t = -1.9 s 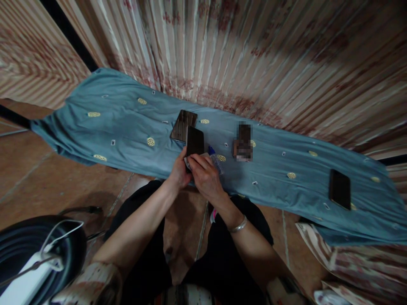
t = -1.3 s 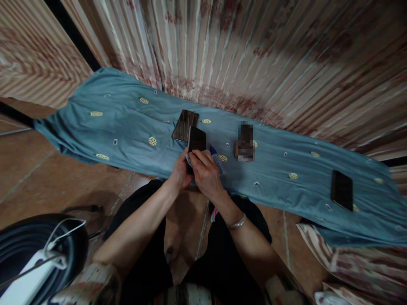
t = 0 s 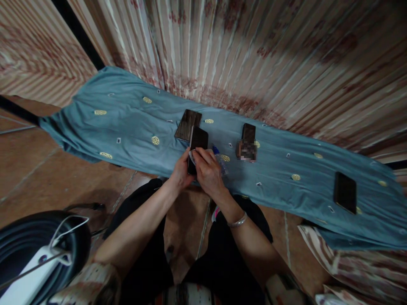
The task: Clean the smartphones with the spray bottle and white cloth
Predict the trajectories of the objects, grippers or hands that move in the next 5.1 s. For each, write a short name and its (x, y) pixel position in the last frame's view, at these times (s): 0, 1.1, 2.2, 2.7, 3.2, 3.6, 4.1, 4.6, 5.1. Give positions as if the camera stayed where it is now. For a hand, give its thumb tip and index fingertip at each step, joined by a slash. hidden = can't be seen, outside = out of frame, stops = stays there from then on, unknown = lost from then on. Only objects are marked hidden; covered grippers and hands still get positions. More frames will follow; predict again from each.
smartphone with pale lilac back: (197, 149) (196, 148) (199, 160) (193, 152) (190, 149) (186, 146) (182, 142) (186, 145) (192, 151)
small white cloth: (192, 156) (192, 153) (202, 139) (190, 146) (189, 146) (187, 149) (183, 151) (187, 147) (189, 141)
left hand: (190, 150)/(196, 152) (189, 149)/(195, 149) (196, 154)/(206, 151) (187, 150)/(196, 148) (183, 147)/(192, 145) (179, 144)/(187, 144) (174, 141)/(183, 142) (179, 144)/(187, 144) (187, 149)/(196, 144)
right hand: (197, 159)/(189, 151) (199, 158)/(190, 148) (208, 145)/(200, 135) (197, 151)/(188, 141) (196, 150)/(187, 141) (193, 153)/(184, 144) (189, 155)/(181, 146) (192, 153)/(183, 142) (195, 150)/(187, 137)

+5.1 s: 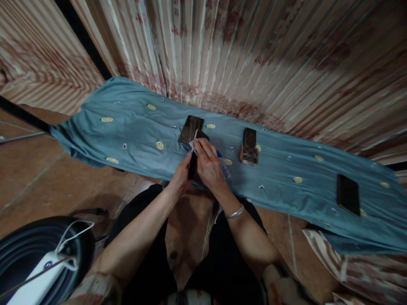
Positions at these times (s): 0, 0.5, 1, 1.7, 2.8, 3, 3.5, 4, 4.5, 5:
smartphone with pale lilac back: (196, 156) (196, 159) (196, 159) (195, 159) (205, 159) (201, 156) (197, 154) (194, 152) (198, 154) (192, 149)
small white cloth: (193, 146) (194, 141) (196, 138) (200, 143) (212, 147) (207, 149) (204, 150) (202, 155) (203, 150) (196, 158)
left hand: (191, 153)/(199, 148) (194, 155)/(202, 149) (194, 154)/(201, 149) (189, 154)/(199, 148) (199, 155)/(211, 151) (194, 153)/(206, 150) (189, 150)/(201, 146) (186, 149)/(198, 146) (190, 152)/(200, 150) (183, 149)/(192, 150)
right hand: (199, 154)/(191, 142) (201, 151)/(193, 138) (205, 149)/(195, 135) (206, 153)/(200, 137) (216, 157)/(210, 142) (212, 159)/(206, 145) (210, 160)/(203, 145) (208, 164)/(198, 150) (202, 165)/(192, 152) (193, 177)/(181, 164)

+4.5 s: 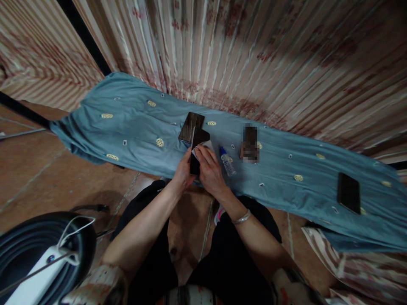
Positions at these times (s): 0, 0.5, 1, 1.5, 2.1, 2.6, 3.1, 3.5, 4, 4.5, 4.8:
smartphone with pale lilac back: (198, 151) (193, 146) (184, 141) (190, 144) (195, 151) (198, 154) (200, 158) (200, 159) (201, 157) (200, 155) (199, 153)
small white cloth: (203, 147) (196, 155) (197, 157) (192, 158) (197, 145) (200, 145) (201, 142) (201, 142) (206, 140) stops
left hand: (191, 149)/(200, 147) (184, 146)/(192, 147) (174, 139)/(186, 138) (181, 143)/(194, 144) (188, 150)/(196, 145) (191, 152)/(200, 147) (195, 155)/(205, 151) (197, 156)/(206, 152) (196, 154)/(206, 150) (194, 152)/(205, 147) (192, 149)/(203, 146)
right hand: (202, 162)/(192, 149) (193, 174)/(182, 161) (200, 173)/(189, 159) (192, 175)/(181, 162) (195, 160)/(186, 148) (200, 157)/(191, 144) (206, 155)/(197, 139) (208, 153)/(199, 137) (212, 151)/(205, 134) stops

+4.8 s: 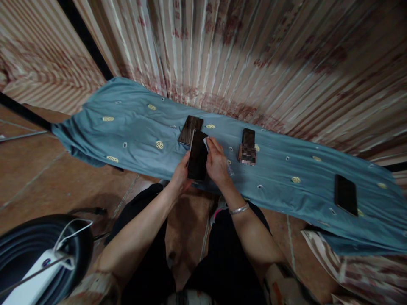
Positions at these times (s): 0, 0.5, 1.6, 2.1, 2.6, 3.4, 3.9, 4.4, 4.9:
smartphone with pale lilac back: (198, 155) (192, 151) (192, 150) (199, 150) (200, 162) (201, 157) (195, 151) (186, 145) (181, 143)
small white cloth: (206, 143) (197, 152) (188, 169) (191, 159) (201, 145) (212, 143) (205, 147) (196, 158) (191, 166)
left hand: (191, 151)/(202, 148) (183, 148)/(194, 147) (182, 146)/(196, 146) (186, 149)/(199, 153) (196, 155)/(203, 155) (194, 153)/(204, 154) (188, 147)/(198, 143) (177, 142)/(190, 140) (169, 139)/(185, 139)
right hand: (211, 153)/(204, 138) (203, 161)/(195, 147) (193, 173)/(185, 165) (195, 168)/(186, 160) (207, 152)/(198, 141) (213, 144)/(210, 135) (205, 147)/(202, 138) (196, 157)/(192, 149) (189, 170)/(186, 156)

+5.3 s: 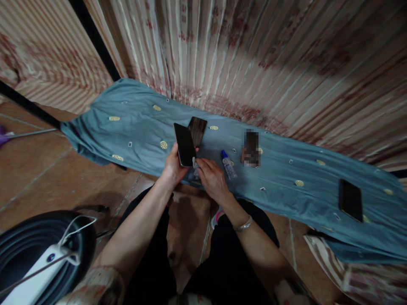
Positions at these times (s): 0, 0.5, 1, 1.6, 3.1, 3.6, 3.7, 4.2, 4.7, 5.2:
smartphone with pale lilac back: (185, 146) (189, 148) (196, 150) (198, 150) (201, 155) (202, 157) (205, 158) (208, 163) (204, 166) (204, 167)
small white cloth: (195, 168) (189, 166) (194, 165) (194, 165) (213, 157) (212, 154) (216, 152) (215, 150) (206, 148) (211, 148)
left hand: (177, 139)/(190, 140) (184, 145)/(192, 144) (193, 147)/(194, 154) (193, 150)/(196, 154) (205, 155)/(201, 147) (216, 172)/(196, 144) (217, 175)/(200, 145) (217, 170)/(210, 158) (207, 158)/(210, 162) (204, 156)/(212, 164)
right hand: (198, 168)/(192, 160) (191, 168)/(185, 161) (198, 164)/(190, 153) (198, 164)/(191, 153) (210, 153)/(210, 148) (211, 151)/(210, 145) (214, 149)/(213, 143) (215, 147)/(212, 142) (209, 151)/(204, 141) (213, 149)/(208, 140)

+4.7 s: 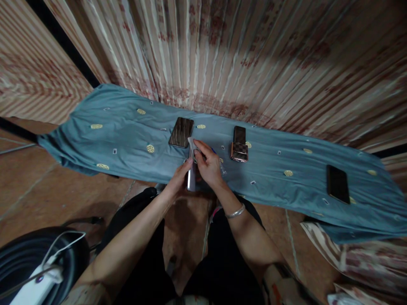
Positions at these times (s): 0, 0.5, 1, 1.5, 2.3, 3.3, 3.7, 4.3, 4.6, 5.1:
smartphone with pale lilac back: (192, 166) (192, 168) (193, 169) (189, 166) (189, 166) (190, 167) (190, 164) (187, 161) (192, 163) (186, 158)
small white cloth: (192, 148) (196, 148) (195, 150) (196, 154) (192, 151) (188, 148) (188, 159) (185, 168) (189, 165) (181, 179)
left hand: (193, 158)/(198, 162) (190, 157)/(201, 163) (189, 157)/(200, 161) (182, 155)/(194, 155) (181, 154)/(191, 151) (183, 156)/(192, 149) (182, 154)/(191, 149) (178, 153)/(190, 148) (184, 155)/(193, 150) (177, 150)/(193, 152)
right hand: (195, 151)/(189, 141) (199, 149)/(193, 140) (199, 151)/(193, 142) (198, 153)/(191, 145) (195, 156)/(186, 150) (193, 158)/(186, 148) (192, 158)/(185, 155) (188, 164)/(180, 162) (192, 162)/(186, 160) (183, 178)/(179, 175)

